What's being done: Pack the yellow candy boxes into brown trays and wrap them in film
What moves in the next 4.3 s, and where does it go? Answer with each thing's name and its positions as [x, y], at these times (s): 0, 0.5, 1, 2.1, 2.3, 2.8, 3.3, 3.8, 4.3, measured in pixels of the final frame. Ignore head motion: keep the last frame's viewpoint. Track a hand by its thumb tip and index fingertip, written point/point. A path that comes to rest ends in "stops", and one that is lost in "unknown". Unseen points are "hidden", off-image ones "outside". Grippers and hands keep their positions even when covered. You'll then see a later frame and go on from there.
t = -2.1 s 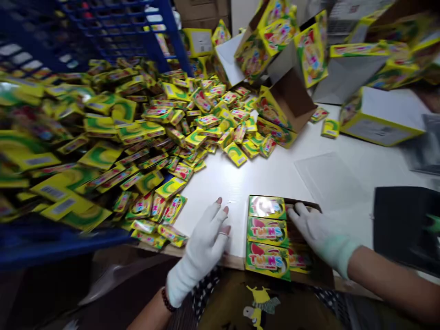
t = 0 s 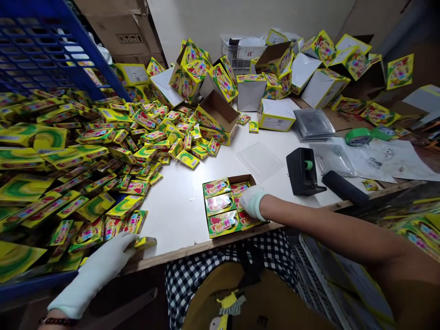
yellow candy box: [143, 242] [200, 221] [227, 207] [239, 192] hidden hidden hidden hidden hidden
yellow candy box: [135, 222] [135, 222] [135, 222] [144, 200] [187, 196] [248, 182] [237, 186] hidden hidden
yellow candy box: [113, 227] [113, 227] [113, 227] [113, 227] [113, 227] [113, 227] [113, 227] [134, 221] [209, 205]
left hand: [136, 248]/[141, 244] [201, 219]/[200, 207] [223, 198]/[229, 196] [149, 202]/[147, 200] [180, 196]/[185, 200] [219, 192]/[213, 179] [193, 208]/[192, 196] [150, 227]/[141, 219] [207, 227]/[209, 194]
right hand: [248, 217]/[241, 209] [256, 220]/[248, 209] [247, 197]/[231, 183] [245, 203]/[237, 194] [244, 203]/[237, 192] [248, 175]/[247, 176] [242, 185]/[241, 186] [244, 197]/[238, 192] [224, 198]/[218, 195]

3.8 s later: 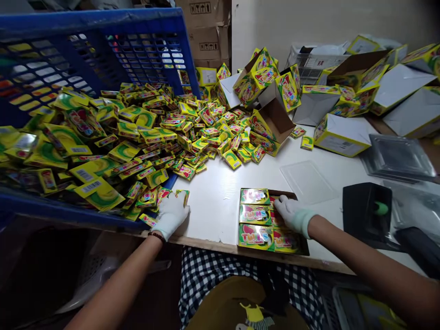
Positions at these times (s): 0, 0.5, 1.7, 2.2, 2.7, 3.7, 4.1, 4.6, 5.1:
yellow candy box: [148, 220] [148, 220] [278, 206] [276, 204] [284, 199] hidden hidden hidden hidden
yellow candy box: [184, 171] [184, 171] [184, 171] [184, 171] [195, 169] [222, 176] [295, 175] [283, 196] [278, 196]
left hand: [190, 207]/[185, 197] [248, 231]/[263, 200] [279, 208]/[270, 196] [281, 212]/[280, 204] [210, 176]/[202, 168] [229, 185]/[223, 169] [274, 189]/[271, 181] [270, 201]/[272, 190] [271, 203]/[274, 192]
right hand: [283, 213]/[277, 206] [273, 210]/[264, 203] [293, 209]/[284, 201] [293, 210]/[286, 193] [297, 210]/[289, 201] [285, 202]/[277, 194] [300, 187]/[296, 172] [291, 193]/[288, 189] [285, 193]/[281, 194]

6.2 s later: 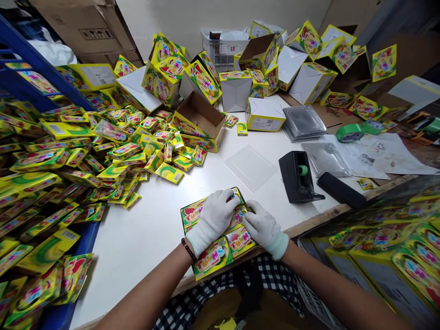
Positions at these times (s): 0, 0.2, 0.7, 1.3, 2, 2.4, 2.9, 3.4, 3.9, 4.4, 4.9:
yellow candy box: [169, 173] [169, 173] [169, 173] [170, 165] [234, 222] [229, 219] [229, 214] stops
yellow candy box: [199, 156] [199, 156] [199, 156] [199, 156] [199, 156] [199, 156] [219, 161] [226, 200] [223, 199] hidden hidden
yellow candy box: [183, 163] [183, 163] [183, 163] [183, 163] [183, 163] [183, 163] [183, 163] [187, 161] [201, 165] [224, 199] [225, 203]
left hand: [235, 206]/[237, 203] [235, 210]/[237, 210] [214, 193]/[217, 189] [174, 170]/[175, 169] [208, 187]/[206, 184] [198, 166]/[195, 159] [219, 165]/[217, 161] [190, 165]/[192, 162] [206, 163]/[206, 163] [192, 199]/[191, 193] [212, 211]/[209, 195]
right hand: [244, 218]/[244, 223] [244, 219]/[244, 224] [237, 220]/[225, 204] [221, 224]/[216, 207] [245, 222]/[242, 226] [234, 226]/[236, 229] [241, 199]/[246, 184] [233, 205]/[230, 208] [233, 199]/[230, 186] [226, 187]/[221, 190] [226, 199]/[222, 196]

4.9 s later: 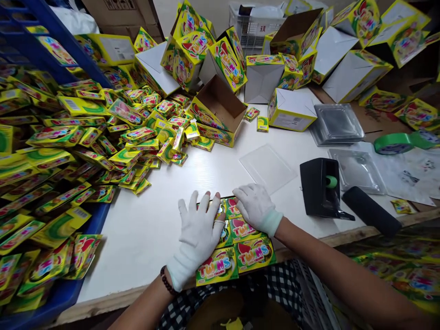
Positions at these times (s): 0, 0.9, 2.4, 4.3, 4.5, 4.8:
clear plastic cover: [267, 168] [267, 168] [233, 236] stops
left hand: [223, 213]/[221, 195] [255, 251]/[243, 218] [211, 211]/[205, 192] unknown
right hand: [238, 201]/[234, 197] [239, 197]/[236, 192] [259, 234]/[252, 222] [359, 203]/[365, 191] [360, 204]/[344, 199] [350, 208]/[334, 205]

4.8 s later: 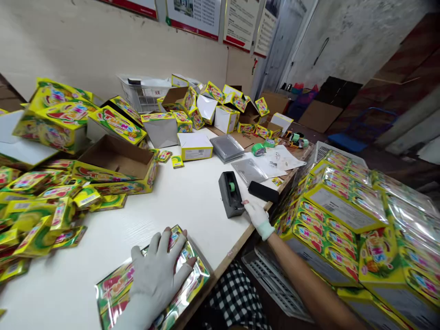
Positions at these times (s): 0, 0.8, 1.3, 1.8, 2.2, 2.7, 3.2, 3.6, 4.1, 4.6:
brown cardboard tray with yellow sides: [151, 286] [151, 286] [151, 286] [151, 286] [151, 286] [131, 303] [118, 292] [131, 286] [138, 284] [134, 287]
clear plastic cover: [151, 284] [151, 284] [151, 284] [151, 284] [151, 284] [131, 301] [118, 289] [131, 283] [138, 281] [134, 285]
left hand: [190, 256]/[186, 233] [192, 257]/[186, 234] [194, 261]/[187, 236] [189, 253]/[186, 237] [187, 255]/[187, 238] outside/[169, 321] [160, 318]/[168, 306] [149, 325]/[158, 321] stops
right hand: [246, 202]/[242, 205] [241, 219]/[242, 222] [223, 236]/[227, 236] [195, 255]/[201, 249] [195, 251]/[195, 244] [200, 303]/[185, 276] [204, 261]/[189, 256] [220, 245]/[209, 234] [240, 207]/[240, 208] [241, 221]/[243, 225]

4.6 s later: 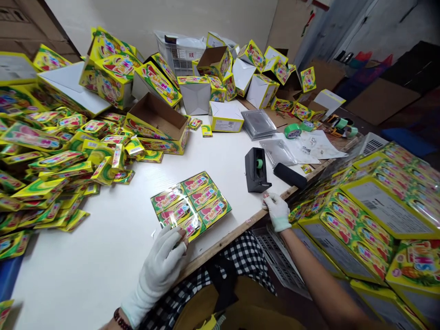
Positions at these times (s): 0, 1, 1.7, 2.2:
brown cardboard tray with yellow sides: [190, 208] [192, 209] [197, 205] [207, 189]
clear plastic cover: [190, 206] [192, 207] [197, 203] [207, 187]
left hand: [181, 248]/[188, 247] [196, 240]/[197, 239] [181, 243]/[180, 231] [201, 225]/[205, 220]
right hand: [264, 194]/[264, 199] [217, 221]/[216, 229] [191, 239]/[182, 223] unknown

